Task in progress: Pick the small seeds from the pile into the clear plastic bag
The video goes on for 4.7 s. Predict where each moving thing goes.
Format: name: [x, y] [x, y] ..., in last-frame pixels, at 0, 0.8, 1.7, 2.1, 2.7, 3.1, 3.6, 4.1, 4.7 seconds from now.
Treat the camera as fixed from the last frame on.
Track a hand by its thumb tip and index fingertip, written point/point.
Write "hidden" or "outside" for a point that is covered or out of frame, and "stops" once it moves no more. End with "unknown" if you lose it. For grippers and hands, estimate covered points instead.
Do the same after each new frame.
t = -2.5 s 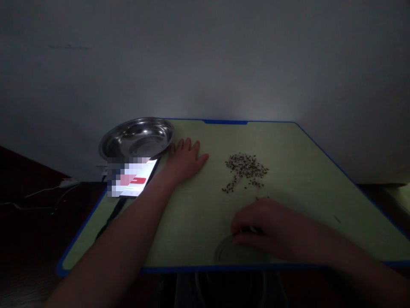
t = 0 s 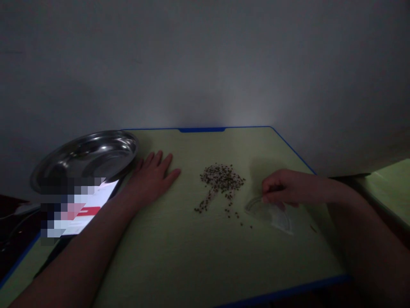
clear plastic protractor: [270, 214] [263, 232] [261, 224] [251, 234] [236, 260] [228, 288] [235, 210] [245, 161] [227, 177]
right hand: [262, 202]/[278, 208] [257, 217]/[274, 223] [256, 210]/[271, 217] [247, 218]/[259, 225] [230, 244]/[242, 248] [218, 275]/[227, 279] [236, 198]/[241, 207] [244, 153]/[250, 161] [223, 166]/[224, 172]

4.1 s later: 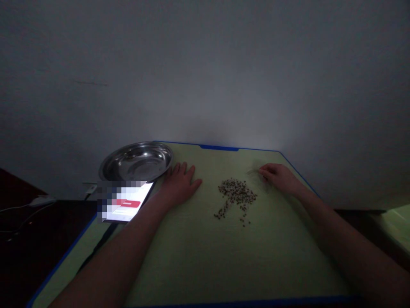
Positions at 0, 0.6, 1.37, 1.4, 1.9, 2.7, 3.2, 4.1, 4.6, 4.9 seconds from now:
clear plastic protractor: [258, 178] [242, 190] [247, 195] [249, 196] [258, 225] [260, 224] [265, 222] [255, 235] [245, 253] [240, 273]
pile of small seeds: [236, 194] [236, 198] [234, 205] [234, 205] [230, 204] stops
right hand: [258, 171]/[262, 178] [239, 179]/[240, 185] [244, 185]/[245, 191] [244, 185]/[246, 192] [248, 217]/[253, 222] [250, 216]/[255, 221] [255, 215]/[261, 219] [250, 227]/[255, 231] [239, 239]/[243, 242] [233, 262]/[238, 261]

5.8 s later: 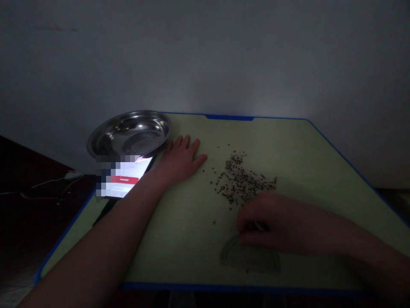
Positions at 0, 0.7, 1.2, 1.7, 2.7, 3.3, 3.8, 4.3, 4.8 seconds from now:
clear plastic protractor: [250, 255] [254, 268] [254, 276] [252, 230] [270, 153] [219, 143] [200, 174] [221, 213] [262, 210]
pile of small seeds: [242, 182] [242, 182] [242, 182] [242, 182] [242, 182] [242, 182] [225, 185] [244, 166] [244, 166]
left hand: [205, 156]/[198, 141] [205, 156]/[198, 141] [205, 156]/[199, 141] [205, 156]/[198, 141] [197, 152]/[197, 147] [202, 143]/[205, 146] [192, 131]/[199, 134] [207, 152]/[208, 155] [208, 159]/[207, 150]
right hand: [241, 244]/[246, 245] [244, 257]/[251, 256] [244, 270]/[252, 268] [245, 216]/[253, 222] [271, 139]/[274, 149] [215, 134]/[215, 130] [199, 167]/[199, 168] [216, 204]/[214, 203] [257, 200]/[257, 205]

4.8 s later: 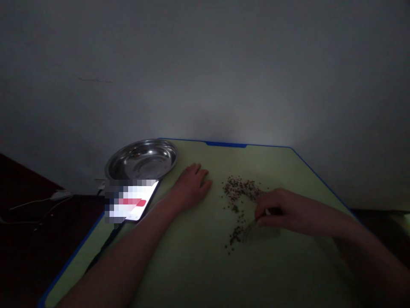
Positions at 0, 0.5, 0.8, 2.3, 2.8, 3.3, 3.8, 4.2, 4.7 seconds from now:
clear plastic protractor: [259, 231] [262, 214] [261, 229] [264, 222] [260, 227] [260, 230] [261, 242] [259, 234] [257, 234]
right hand: [255, 221]/[256, 227] [258, 207]/[262, 215] [256, 221]/[257, 228] [258, 213]/[261, 221] [255, 219]/[257, 226] [255, 221]/[258, 228] [254, 231]/[257, 238] [253, 225]/[256, 233] [253, 225]/[255, 233]

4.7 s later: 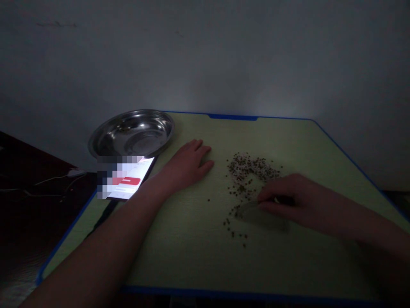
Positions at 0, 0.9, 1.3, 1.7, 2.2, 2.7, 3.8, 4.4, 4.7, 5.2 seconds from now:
clear plastic protractor: [263, 216] [270, 206] [264, 211] [259, 217] [259, 212] [260, 219] [245, 189] [206, 204] [221, 223] [232, 250]
right hand: [258, 207]/[260, 214] [265, 199]/[269, 206] [260, 200]/[264, 207] [258, 204]/[260, 212] [258, 199]/[261, 207] [255, 207]/[258, 216] [246, 182]/[243, 186] [204, 193]/[201, 199] [217, 211]/[213, 214] [229, 234]/[228, 240]

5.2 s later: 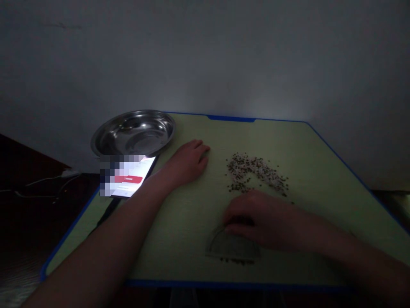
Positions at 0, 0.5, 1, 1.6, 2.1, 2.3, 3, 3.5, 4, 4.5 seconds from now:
clear plastic protractor: [232, 244] [237, 265] [255, 220] [258, 261] [255, 241] [274, 168] [280, 159] [263, 167] [263, 166] [271, 157]
pile of small seeds: [252, 171] [252, 171] [252, 171] [252, 171] [252, 171] [252, 171] [252, 171] [249, 173] [248, 177] [246, 178]
right hand: [229, 229]/[227, 235] [231, 252]/[232, 256] [252, 207]/[250, 212] [255, 252]/[254, 254] [255, 232]/[256, 234] [277, 156]/[277, 163] [279, 152]/[284, 160] [265, 160]/[270, 168] [266, 157]/[267, 165] [274, 147]/[273, 153]

